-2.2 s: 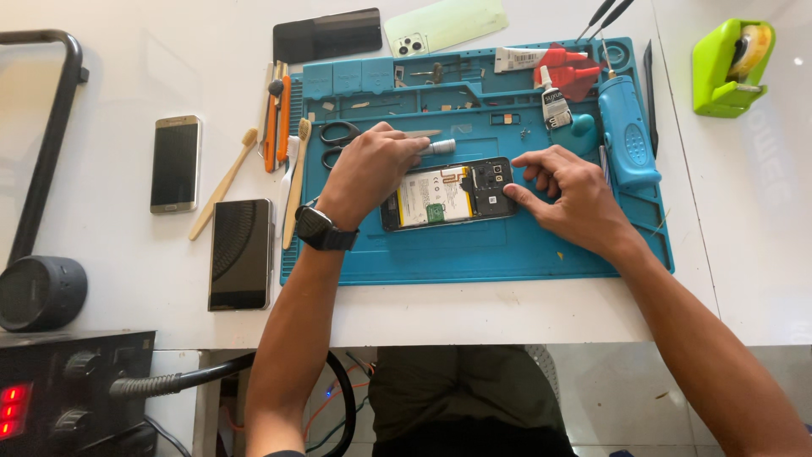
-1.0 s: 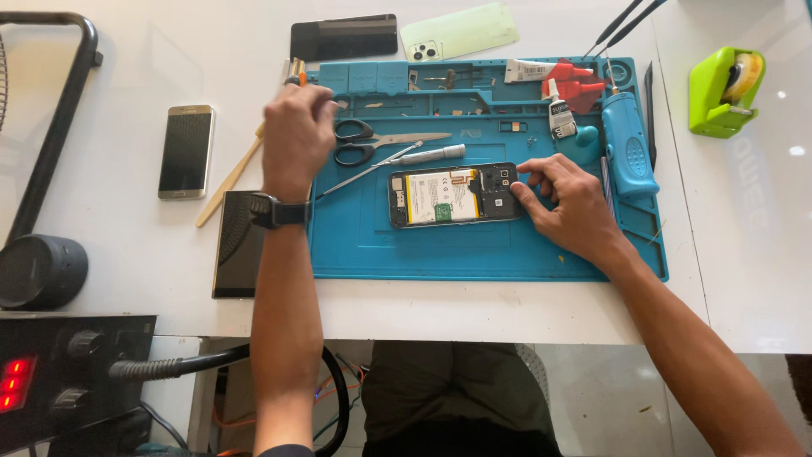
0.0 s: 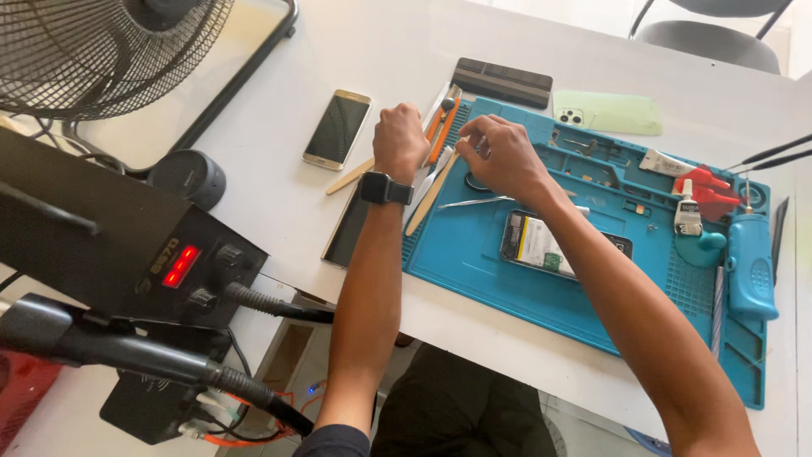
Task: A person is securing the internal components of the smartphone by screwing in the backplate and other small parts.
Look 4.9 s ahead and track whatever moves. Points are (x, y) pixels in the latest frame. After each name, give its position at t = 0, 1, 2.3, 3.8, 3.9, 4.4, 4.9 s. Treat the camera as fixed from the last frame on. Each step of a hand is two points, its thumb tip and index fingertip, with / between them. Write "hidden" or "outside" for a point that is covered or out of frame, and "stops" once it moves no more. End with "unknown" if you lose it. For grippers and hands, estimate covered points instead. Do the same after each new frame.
curved metal tweezers: (433, 112) (506, 118) hidden hidden hidden hidden (463, 156)
left hand: (412, 136)/(421, 129) (511, 120)/(508, 105) (511, 191)/(517, 179) (513, 183)/(515, 176) stops
right hand: (460, 147)/(459, 134) (509, 178)/(508, 147) (547, 182)/(541, 174) (530, 214)/(537, 173) stops

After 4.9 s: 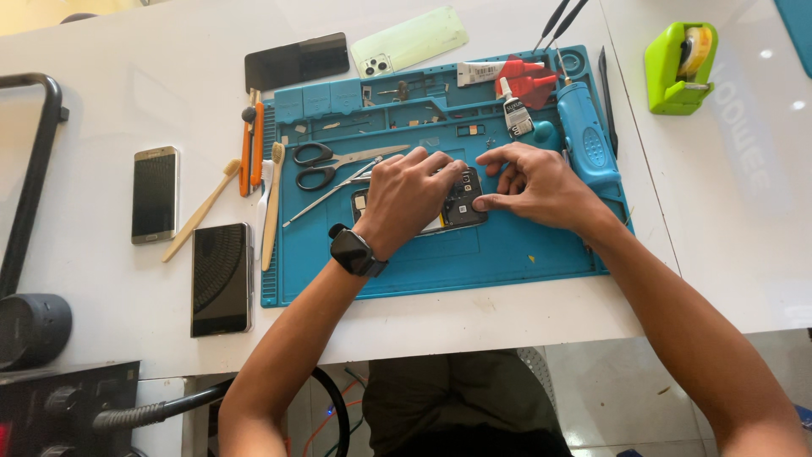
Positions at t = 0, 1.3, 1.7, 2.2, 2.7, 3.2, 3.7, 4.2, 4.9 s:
curved metal tweezers: (378, 163) (376, 165) (384, 165) (387, 123) (434, 101) (506, 70) (389, 110) (361, 127) (332, 142)
left hand: (453, 176)/(461, 168) (453, 175)/(458, 173) (457, 175)/(459, 175) (462, 159)/(451, 168) (484, 156)/(467, 165) (505, 164)/(479, 157) (460, 138)/(451, 159) (381, 136)/(401, 117) (392, 174)/(395, 166)
right hand: (478, 205)/(480, 161) (477, 206)/(481, 161) (478, 206)/(482, 160) (478, 207)/(482, 162) (477, 205)/(488, 170) (480, 209)/(505, 185) (464, 179)/(470, 163) (480, 151)/(475, 140) (483, 163)/(475, 142)

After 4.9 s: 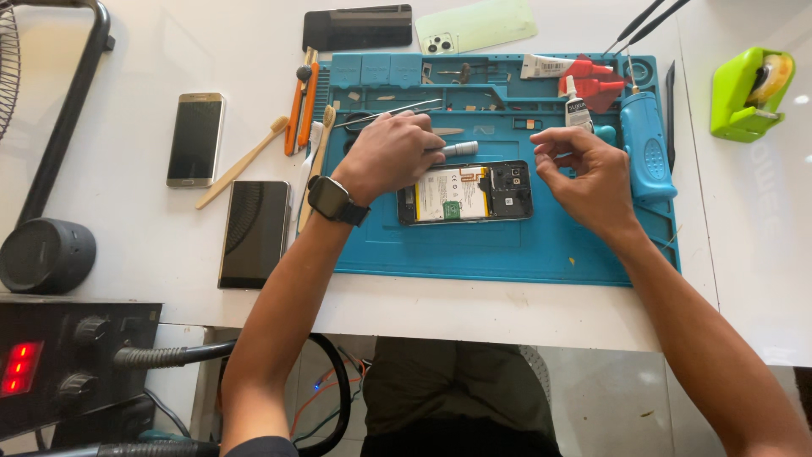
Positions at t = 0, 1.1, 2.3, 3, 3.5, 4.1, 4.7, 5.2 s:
silver precision screwdriver: (444, 151) (515, 108) (540, 125) (547, 126) (549, 126) (539, 117) (555, 132) (471, 119)
left hand: (441, 155)/(444, 148) (528, 127)/(503, 68) (543, 145)/(552, 91) (542, 151)/(555, 101) (542, 154)/(559, 100) (532, 143)/(530, 84) (539, 158)/(557, 111) (443, 137)/(463, 113)
right hand: (539, 157)/(536, 135) (519, 176)/(529, 133) (536, 175)/(537, 132) stops

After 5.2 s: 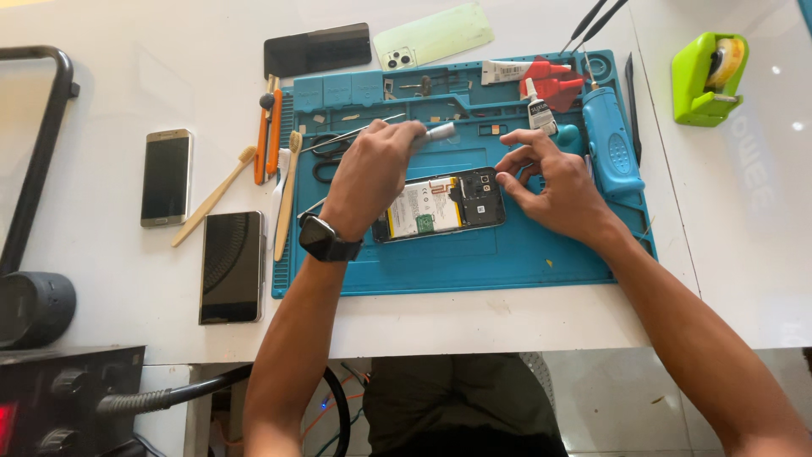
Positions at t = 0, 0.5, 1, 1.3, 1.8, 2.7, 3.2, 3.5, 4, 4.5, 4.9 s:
silver precision screwdriver: (425, 136) (408, 152) stops
curved metal tweezers: (355, 132) (371, 125) (435, 161) (440, 163) (440, 162) (448, 131) (444, 161) (439, 179) (428, 177) (405, 147) (382, 138)
left hand: (409, 151)/(425, 126) (371, 133)/(371, 118) (446, 169)/(451, 162) (459, 171)/(462, 166) (454, 169)/(460, 171) (478, 153)/(473, 161) (478, 178)/(468, 177) (469, 194)/(469, 188) (453, 193)/(458, 181) (402, 154)/(427, 136) (403, 148)/(415, 128)
right hand: (506, 179)/(502, 138) (506, 179)/(501, 140) (508, 177)/(502, 138) (508, 177)/(503, 138) (508, 178)/(502, 139) (508, 175)/(501, 136) (506, 182)/(502, 137) (505, 183)/(501, 138) (498, 182)/(494, 158) stops

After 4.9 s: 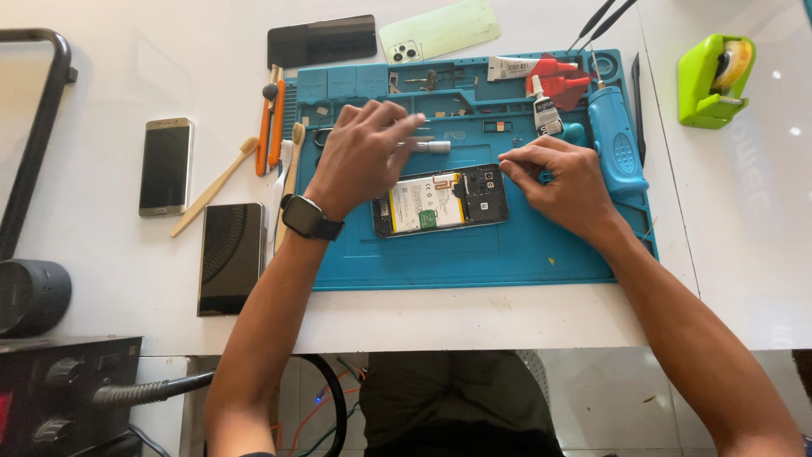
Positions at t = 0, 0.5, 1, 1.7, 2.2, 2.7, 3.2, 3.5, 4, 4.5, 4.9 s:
silver precision screwdriver: (419, 147) (440, 92) (478, 127) (491, 134) (502, 139) (487, 131) (492, 133) (497, 137) (497, 138) (502, 144) (506, 148)
left hand: (408, 142)/(421, 122) (455, 109)/(444, 77) (487, 146)/(467, 90) (503, 159)/(497, 101) (505, 166)/(505, 112) (495, 156)/(480, 94) (496, 160)/(489, 99) (500, 165)/(496, 108) (499, 165)/(495, 109) (502, 169)/(504, 115) (504, 172)/(512, 120)
right hand: (505, 164)/(502, 159) (499, 176)/(495, 160) (496, 174)/(492, 168) (505, 183)/(500, 174) (514, 193)/(502, 188) (502, 186)/(498, 177) (505, 188)/(495, 179) (514, 190)/(500, 185) (525, 193)/(503, 189) (521, 192)/(501, 183) (516, 191)/(502, 182)

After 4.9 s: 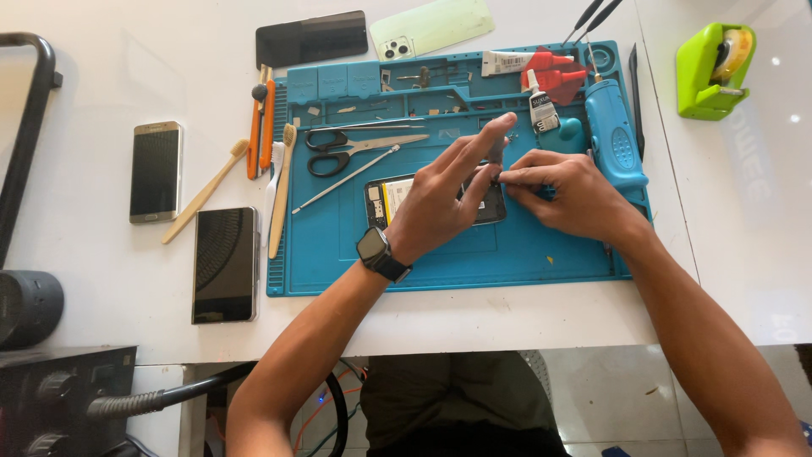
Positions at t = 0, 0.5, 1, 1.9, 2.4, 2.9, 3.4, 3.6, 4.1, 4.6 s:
silver precision screwdriver: (496, 151) (507, 163) (507, 156) stops
left hand: (498, 170)/(505, 117) (504, 173)/(528, 126) (510, 179)/(525, 119) (511, 167)/(520, 115) (505, 174)/(530, 118) (524, 188)/(527, 117) (509, 169)/(526, 111) (516, 169)/(524, 111) (528, 187)/(530, 116) (508, 172)/(523, 111)
right hand: (511, 189)/(497, 180) (511, 189)/(502, 181) (533, 146)/(530, 128) (534, 141)/(536, 142) (523, 173)/(524, 153) (522, 177)/(522, 155) (522, 177)/(520, 156) (520, 180)/(519, 159) stops

